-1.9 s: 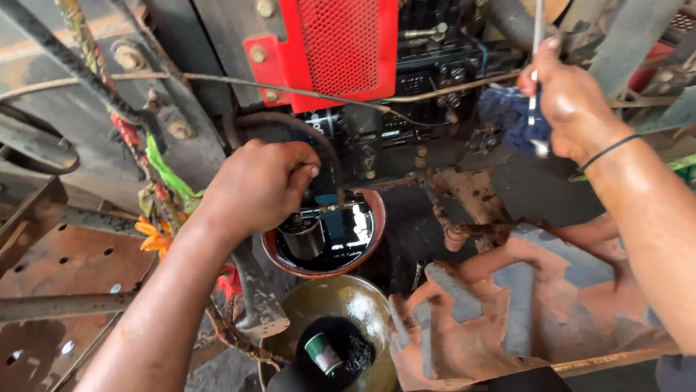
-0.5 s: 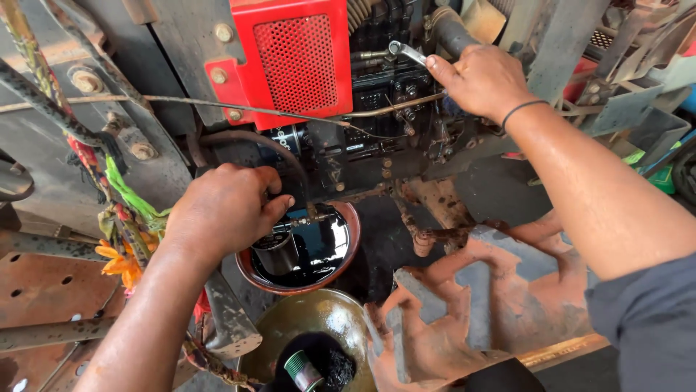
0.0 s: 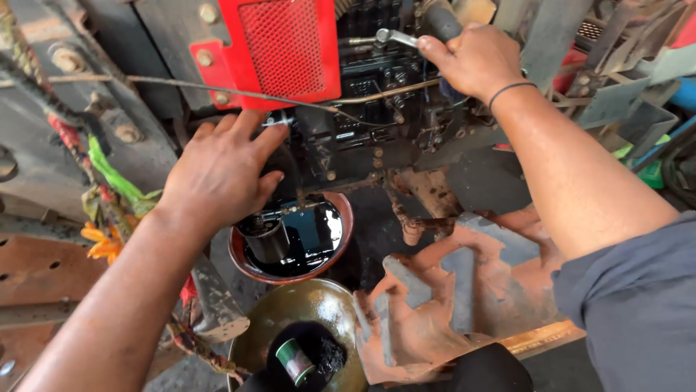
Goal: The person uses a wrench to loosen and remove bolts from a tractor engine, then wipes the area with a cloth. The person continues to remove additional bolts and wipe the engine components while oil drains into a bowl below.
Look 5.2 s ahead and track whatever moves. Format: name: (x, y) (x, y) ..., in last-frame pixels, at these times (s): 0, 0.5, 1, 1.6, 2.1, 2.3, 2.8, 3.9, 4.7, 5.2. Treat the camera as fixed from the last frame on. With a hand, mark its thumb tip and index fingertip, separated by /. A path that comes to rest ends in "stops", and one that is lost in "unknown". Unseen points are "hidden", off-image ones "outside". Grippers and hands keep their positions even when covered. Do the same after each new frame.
silver ring wrench: (446, 57) (445, 55) (451, 57) (495, 17) (343, 177) (316, 205) (336, 201) (312, 130) (313, 115) (321, 113)
dark blue cloth: (450, 91) (450, 98) (466, 80) (489, 54) (409, 98) (399, 41) (383, 70) (487, 138) hidden hidden
left hand: (277, 180)/(280, 129) (282, 188)/(327, 118) (285, 171)/(310, 92) (296, 174)/(300, 126) (295, 175)/(290, 174) (272, 197)/(276, 191) (271, 194)/(280, 187) (271, 154)/(277, 153) (267, 150)/(277, 152) (263, 152)/(272, 149)
right hand: (424, 47)/(458, 68) (425, 52)/(455, 71) (424, 53)/(453, 73) (488, 4)/(498, 43) (416, 54)/(420, 72) (401, 49)/(411, 4) (387, 68)/(371, 32) (455, 84)/(476, 56) (260, 219)/(263, 216) (258, 240)/(259, 230)

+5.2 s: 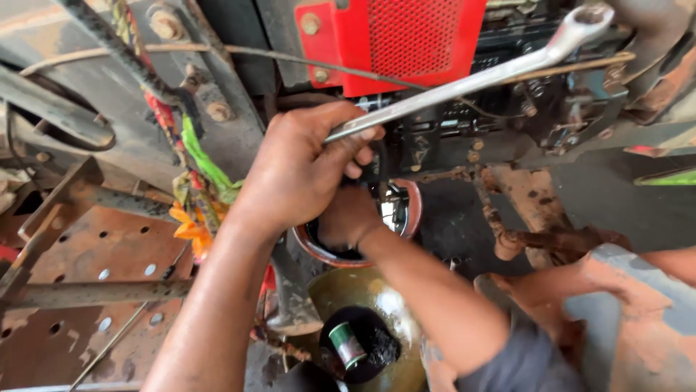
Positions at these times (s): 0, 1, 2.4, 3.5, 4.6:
silver ring wrench: (446, 93) (400, 91) (410, 88) (401, 99) (396, 76)
dark blue cloth: hidden (356, 249) (382, 194) (412, 240) (365, 265)
left hand: (363, 135)/(373, 132) (363, 124)/(364, 129) (354, 123)/(360, 124) (362, 122)/(362, 125) (347, 118)/(350, 125)
right hand: (324, 225)/(325, 214) (347, 263)/(356, 256) (366, 186)/(363, 191) (403, 240)/(413, 228) (379, 259)/(369, 267)

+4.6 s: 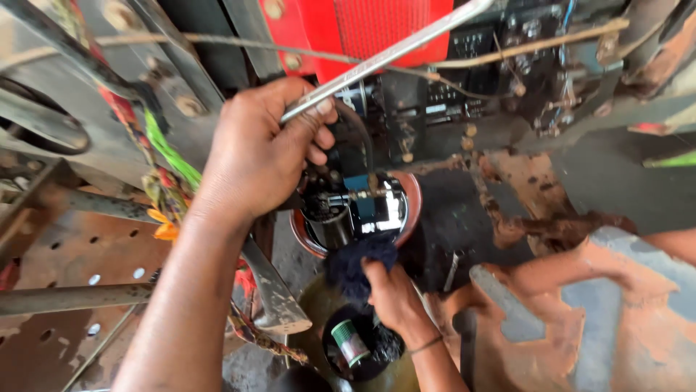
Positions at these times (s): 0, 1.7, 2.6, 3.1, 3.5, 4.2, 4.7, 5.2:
silver ring wrench: (372, 64) hidden (378, 65) (383, 72) (383, 66) (367, 57) (371, 69) (393, 81)
dark blue cloth: (357, 266) hidden (339, 138) (366, 112) (353, 148) (342, 116) (337, 155) (489, 351)
left hand: (322, 112)/(326, 120) (333, 110)/(321, 75) (322, 117)/(331, 119) (326, 115)/(336, 125) (320, 114)/(329, 122) (319, 106)/(326, 118) (318, 110)/(326, 119) (339, 120)/(337, 117)
right hand: (370, 259)/(362, 268) (278, 160)/(275, 141) (319, 167)/(329, 135) (299, 138)/(312, 137) (330, 169)/(326, 144) (314, 109)/(307, 112) (324, 123)/(321, 134) (551, 306)/(477, 301)

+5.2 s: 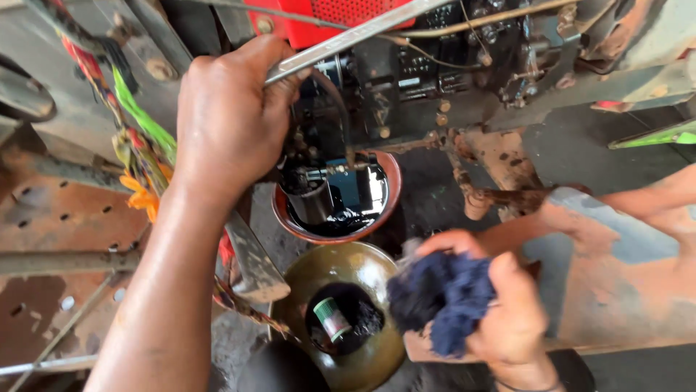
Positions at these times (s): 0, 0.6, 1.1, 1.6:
silver ring wrench: (350, 37) (367, 314) (368, 337) (402, 381)
dark blue cloth: (444, 298) outside (334, 391) (344, 346)
left hand: (298, 76)/(296, 73) (378, 335)/(386, 340) (327, 353)/(322, 340) (350, 330)/(322, 338)
right hand: (500, 253)/(436, 255) (400, 382)/(390, 346) (398, 377)/(401, 359) outside

